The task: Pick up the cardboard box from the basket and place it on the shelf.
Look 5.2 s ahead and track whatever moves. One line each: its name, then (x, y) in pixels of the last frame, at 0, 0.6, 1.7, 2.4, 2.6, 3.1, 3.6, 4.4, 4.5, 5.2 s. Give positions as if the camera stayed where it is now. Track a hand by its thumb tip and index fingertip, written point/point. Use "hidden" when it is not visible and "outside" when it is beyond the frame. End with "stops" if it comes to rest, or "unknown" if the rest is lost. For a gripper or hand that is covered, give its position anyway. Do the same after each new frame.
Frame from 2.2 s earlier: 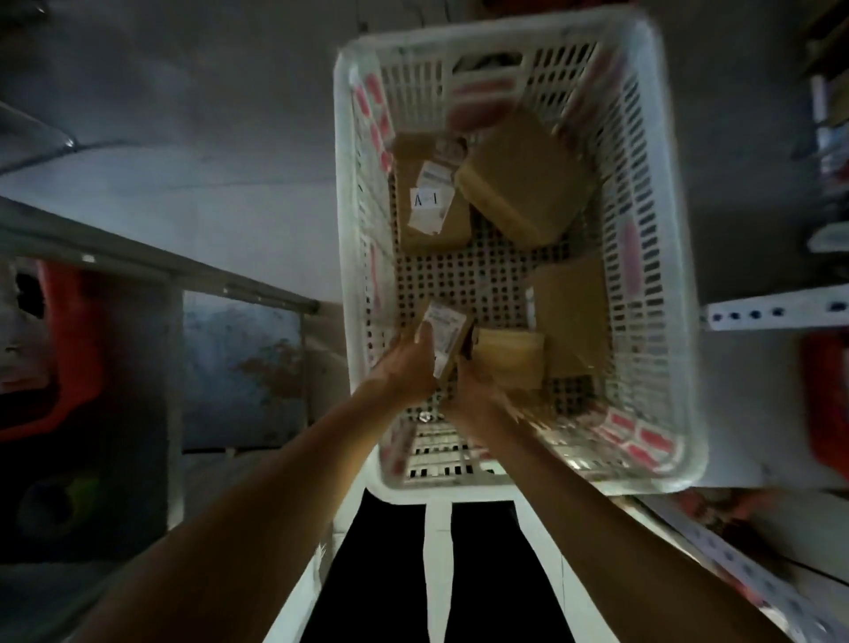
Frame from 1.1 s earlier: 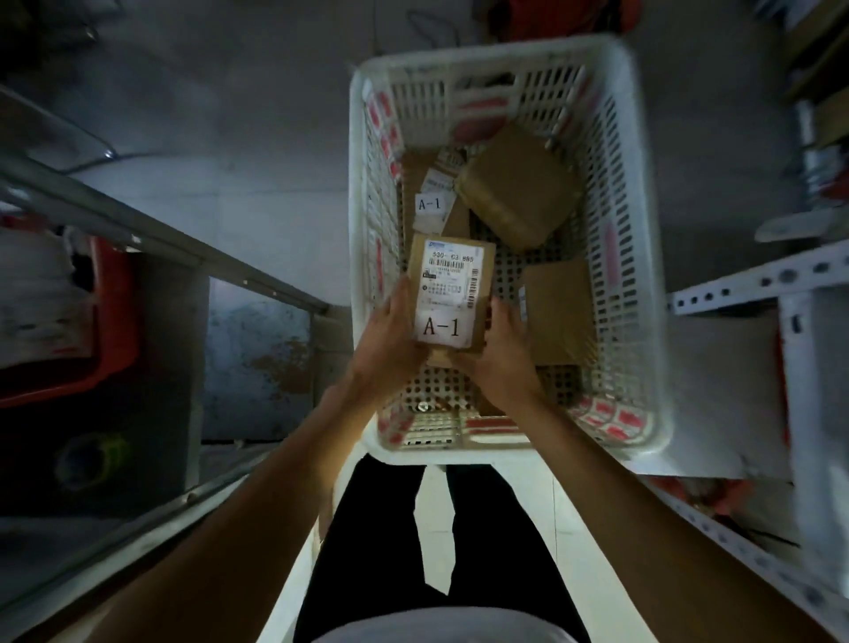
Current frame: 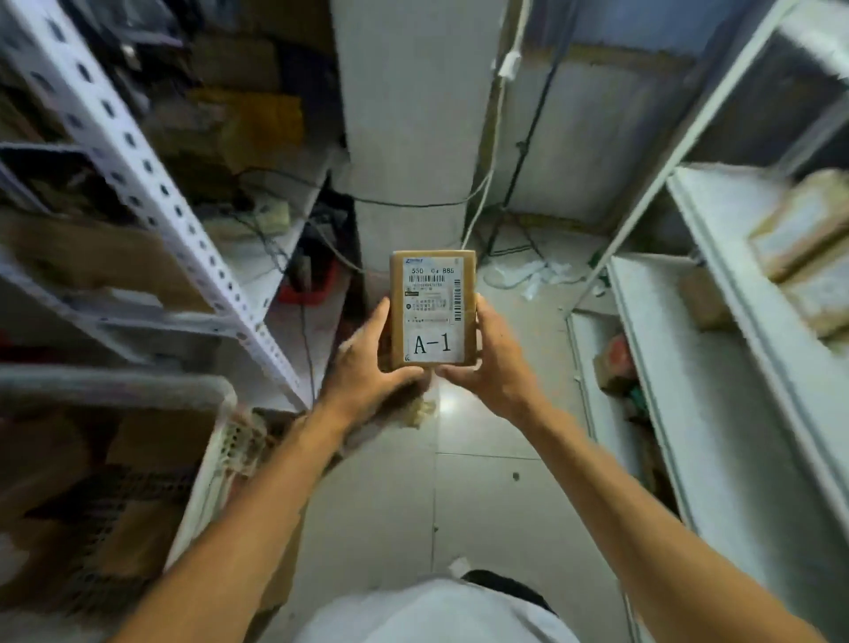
small cardboard box with A-1 label: (434, 309) outside outside outside stops
left hand: (424, 371)/(383, 295) (839, 173)/outside outside outside (787, 193)/(815, 167) (590, 210)/(579, 177) (364, 409)/(309, 380) (70, 619)/(2, 619) (73, 594)/(3, 597) (108, 537)/(97, 552)
right hand: (435, 372)/(459, 295) outside outside outside outside (645, 227)/(649, 189) (446, 361)/(413, 313) (137, 540)/(94, 494) (123, 527)/(86, 487) (130, 506)/(136, 485)

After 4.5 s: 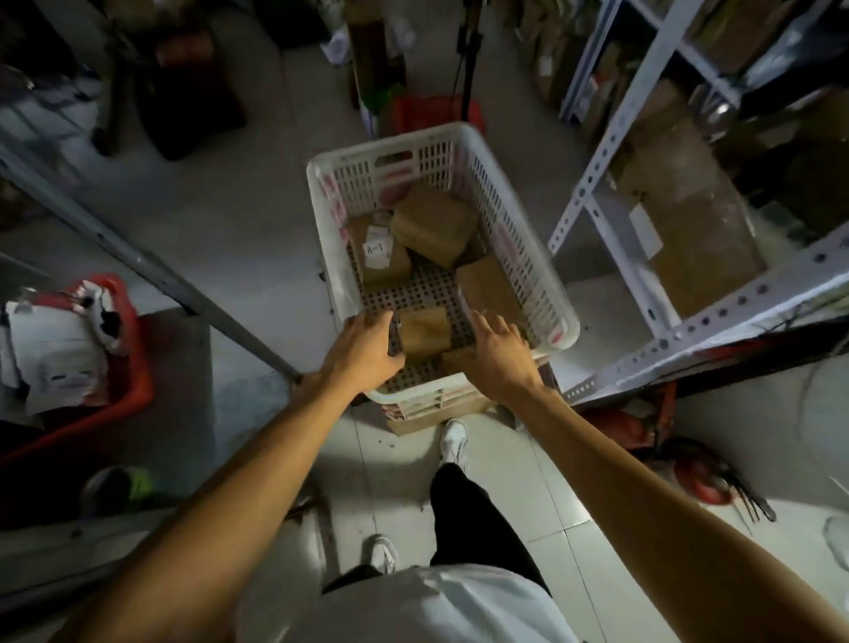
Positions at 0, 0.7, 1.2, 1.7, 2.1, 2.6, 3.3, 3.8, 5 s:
medium cardboard box with check-marked A-1 label: (424, 331) (424, 321) (420, 285) (421, 241) (470, 331) outside hidden hidden hidden
left hand: (405, 353)/(387, 309) (412, 316)/(399, 313) (418, 296)/(403, 301) (421, 279)/(387, 260) (436, 384)/(432, 318) outside/(844, 587) unknown
right hand: (457, 357)/(468, 308) (435, 315)/(446, 306) (427, 289)/(442, 282) (423, 269)/(452, 243) (432, 380)/(484, 341) outside unknown

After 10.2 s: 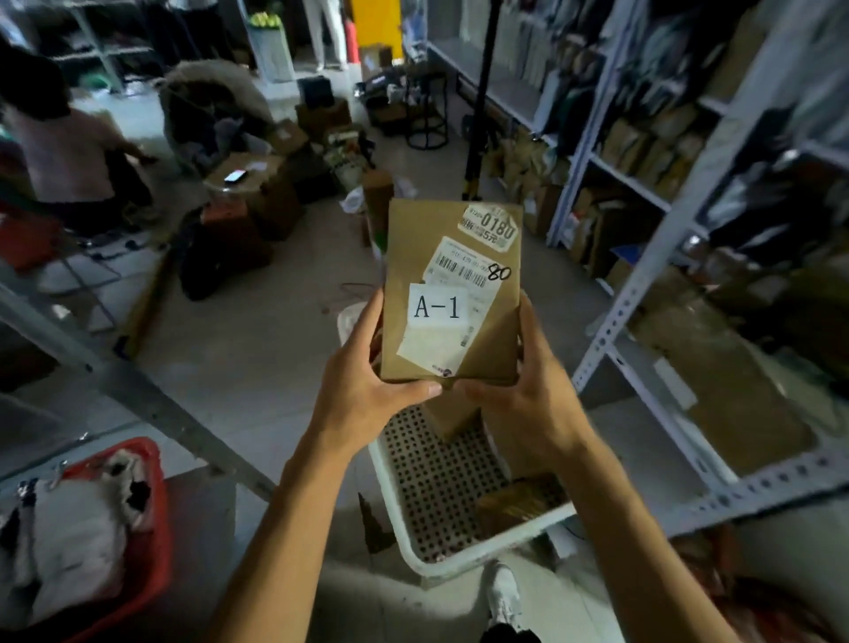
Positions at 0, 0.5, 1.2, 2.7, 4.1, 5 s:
cardboard box marked 80 with 0180 sticker: (452, 292) (774, 485) hidden hidden hidden hidden
left hand: (440, 394)/(389, 285) (689, 623)/(699, 462) unknown
right hand: (450, 386)/(506, 280) outside unknown

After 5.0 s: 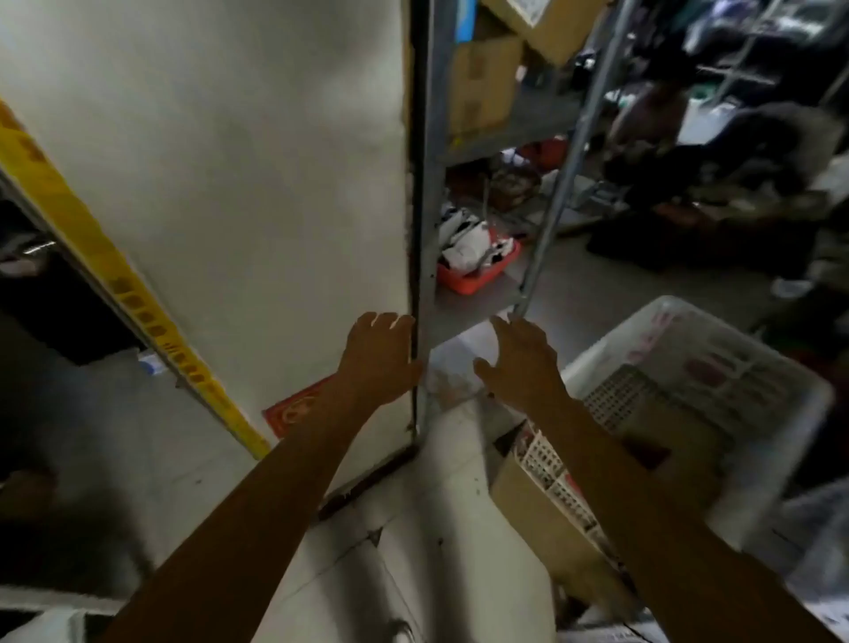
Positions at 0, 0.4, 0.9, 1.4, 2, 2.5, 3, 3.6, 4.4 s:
large cardboard box with upside-down shipping label: (670, 437) (670, 437) (670, 437) (670, 437) (686, 442) (679, 427) (664, 407) (669, 422) (717, 374)
left hand: (422, 359)/(406, 322) (568, 368)/(567, 338) (656, 363)/(659, 344) (666, 365)/(683, 356) (652, 434)/(686, 421) (664, 414)/(670, 404) (658, 425)/(669, 389) (650, 416)/(660, 406) (669, 375)/(716, 347)
right hand: (472, 358)/(493, 316) (608, 403)/(644, 372) (686, 408)/(718, 407) (678, 391)/(710, 405) (650, 423)/(671, 447) (672, 422)/(678, 439) (641, 424)/(661, 421) (635, 425)/(673, 447) (677, 369)/(741, 397)

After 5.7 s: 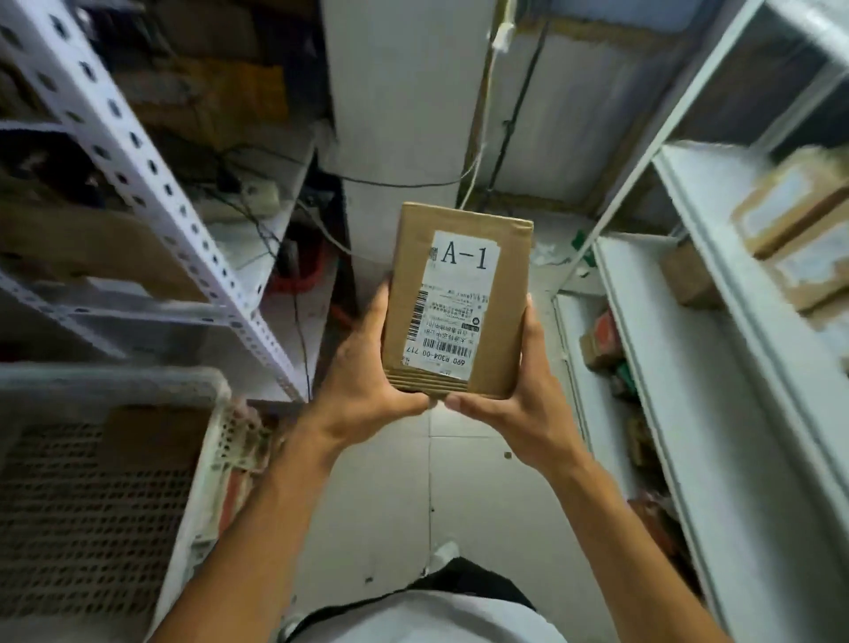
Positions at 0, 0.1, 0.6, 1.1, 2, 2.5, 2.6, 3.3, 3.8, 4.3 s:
large cardboard box with upside-down shipping label: (458, 302) (549, 260) outside outside outside outside outside outside hidden hidden
left hand: (447, 400)/(396, 272) (521, 357)/(479, 227) (753, 144)/outside outside outside outside outside outside outside outside
right hand: (446, 398)/(513, 289) (522, 359)/(595, 257) (776, 138)/outside outside outside outside outside outside outside outside

